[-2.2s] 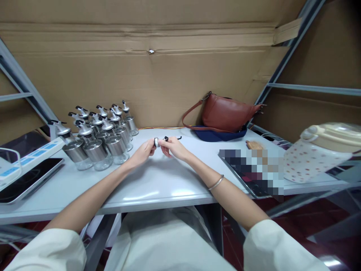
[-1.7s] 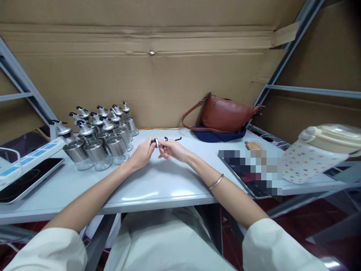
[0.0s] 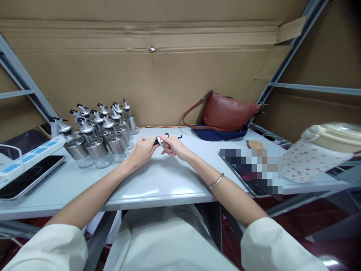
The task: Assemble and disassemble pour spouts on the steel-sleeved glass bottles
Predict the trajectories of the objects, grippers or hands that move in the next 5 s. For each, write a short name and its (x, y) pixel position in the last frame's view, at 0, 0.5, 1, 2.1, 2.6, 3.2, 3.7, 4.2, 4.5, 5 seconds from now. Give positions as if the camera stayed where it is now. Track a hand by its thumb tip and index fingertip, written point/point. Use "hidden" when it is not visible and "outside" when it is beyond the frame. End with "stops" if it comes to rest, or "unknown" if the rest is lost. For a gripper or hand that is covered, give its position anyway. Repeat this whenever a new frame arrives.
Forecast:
assembled silver and black pour spout: (160, 141) (159, 140) (160, 139) (158, 139) (159, 134) (164, 126) (165, 127) (179, 118) (180, 117) (184, 117)
steel-sleeved glass bottle: hidden hidden hidden hidden hidden hidden hidden (106, 70) (135, 92) (169, 152)
left hand: (158, 144)/(156, 147) (159, 144)/(153, 147) (156, 139)/(156, 143) (156, 146)/(155, 141) (151, 131)/(155, 127) (113, 106)/(114, 103) (113, 109)/(113, 107) (106, 39)/(93, 35) (116, 32)/(111, 43) (175, 134)/(162, 129)
right hand: (157, 133)/(169, 146) (158, 135)/(163, 139) (159, 140)/(161, 137) (160, 146)/(160, 142) (158, 139)/(161, 134) (163, 132)/(161, 127) (162, 133)/(162, 127) (173, 123)/(176, 117) (175, 121)/(176, 115) (178, 125)/(179, 116)

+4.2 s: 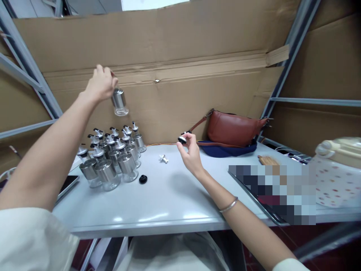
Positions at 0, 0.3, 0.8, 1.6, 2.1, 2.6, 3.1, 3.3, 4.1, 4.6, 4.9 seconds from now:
assembled silver and black pour spout: (183, 139) (184, 138) (186, 138) (174, 147) (174, 150) (173, 151) (112, 72) (107, 83) hidden hidden (118, 128)
steel-sleeved glass bottle: (119, 101) (143, 119) (174, 172) (174, 174) (173, 175) (173, 175) (127, 101) (117, 105) hidden hidden hidden
left hand: (121, 80)/(112, 78) (129, 79)/(125, 86) (179, 155)/(167, 150) (179, 165)/(172, 148) (178, 163)/(169, 154) (176, 163)/(169, 154) (130, 91)/(116, 72) (118, 96)/(106, 80) (117, 132)/(119, 127) (121, 134)/(121, 131) unknown
right hand: (177, 143)/(180, 137) (179, 142)/(179, 136) (182, 146)/(182, 137) (183, 149)/(171, 152) (181, 150)/(172, 157) (176, 153)/(170, 154) (178, 152)/(175, 145) (173, 156)/(169, 150) (159, 175)/(156, 173) (160, 191)/(156, 185) (161, 190)/(157, 185)

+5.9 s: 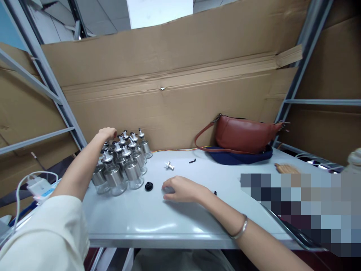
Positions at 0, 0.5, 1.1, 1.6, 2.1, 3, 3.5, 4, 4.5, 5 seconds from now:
steel-sleeved glass bottle: hidden (98, 96) (176, 182) (176, 184) (171, 171) (164, 169) (161, 169) (152, 166) stops
black spout stopper: (149, 187) (149, 187) (149, 187) (149, 187) (149, 187) (153, 189) (192, 204) (183, 183) (181, 180) (184, 187)
small black spout cap: (215, 193) (215, 193) (215, 193) (215, 193) (215, 193) (215, 193) (215, 193) (215, 193) (209, 183) (203, 174)
left hand: (115, 139)/(115, 138) (74, 66)/(72, 62) (176, 167)/(179, 163) (174, 170)/(173, 168) (169, 160)/(173, 156) (149, 185)/(153, 188) (197, 211)/(195, 205) (188, 189)/(185, 179) (188, 186)/(178, 175) (182, 192)/(190, 188)
right hand: (166, 198)/(162, 190) (166, 165)/(166, 161) (181, 161)/(175, 152) (177, 165)/(171, 158) (174, 161)/(169, 153) (171, 167)/(166, 164) (173, 169)/(162, 166) (196, 169)/(193, 170) (217, 198)/(214, 188) (204, 184)/(201, 183)

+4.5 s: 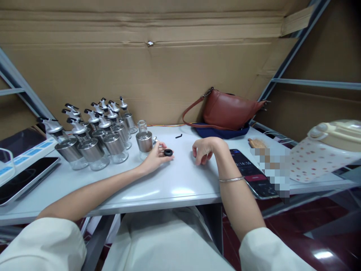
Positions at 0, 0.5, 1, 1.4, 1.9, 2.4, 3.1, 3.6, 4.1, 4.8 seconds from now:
black spout stopper: (168, 153) (171, 159) (148, 167) stops
silver spout body: (155, 140) (155, 140) (165, 140) (174, 141) (172, 147) (168, 150) (166, 153) (168, 157) (168, 141) (161, 137)
small black spout cap: (193, 155) (188, 147) (182, 143) (177, 139) (173, 143) (173, 145) (171, 148) (173, 152) (174, 139) (163, 132)
left hand: (174, 158)/(164, 149) (168, 164)/(176, 160) (159, 143)/(164, 145) (175, 144)/(177, 143) (172, 149)/(176, 144) (172, 149)/(169, 147) (174, 157)/(169, 146) (175, 161)/(170, 148) (170, 145)/(171, 142) (165, 139)/(161, 138)
right hand: (199, 167)/(197, 159) (188, 156)/(186, 155) (174, 150)/(176, 148) (179, 146)/(179, 145) (174, 147)/(175, 144) (175, 148)/(176, 146) (173, 150)/(172, 147) (175, 154)/(167, 154) (174, 138)/(166, 135) (182, 142)/(179, 144)

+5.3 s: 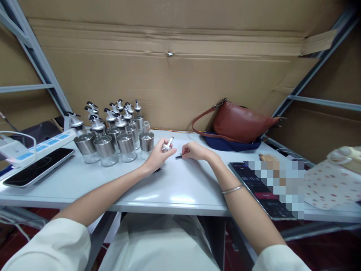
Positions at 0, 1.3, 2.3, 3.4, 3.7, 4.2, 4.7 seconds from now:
black spout stopper: (157, 170) (157, 170) (157, 170) (157, 170) (157, 170) (163, 169) (169, 146)
silver spout body: (168, 145) (169, 147) (174, 151) (173, 147) (177, 145) (178, 141) (178, 145)
black spout lever: (179, 157) (179, 145) (176, 146) (173, 142) (175, 139) (180, 136) (181, 136)
left hand: (177, 149)/(171, 147) (175, 148)/(172, 139) (178, 149)/(172, 145) (174, 144)/(172, 137) (165, 171)/(175, 149) (162, 172)/(173, 166) (173, 154)/(168, 144)
right hand: (184, 157)/(183, 157) (177, 142)/(180, 141) (177, 148)/(176, 144) (173, 145)/(174, 139) (175, 141)/(174, 140) (179, 135)/(177, 136) (180, 141)/(180, 142)

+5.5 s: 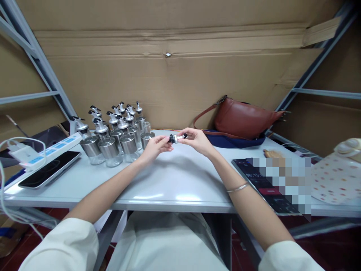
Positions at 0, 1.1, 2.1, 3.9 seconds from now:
black spout stopper: (171, 139) (173, 140) (171, 140) (148, 112)
silver spout body: (177, 139) (178, 141) (177, 139) (147, 106)
black spout lever: (184, 135) (185, 139) (184, 136) (150, 103)
right hand: (177, 141)/(178, 137) (175, 144)/(176, 140) (178, 138)/(179, 140) (144, 104)/(146, 108)

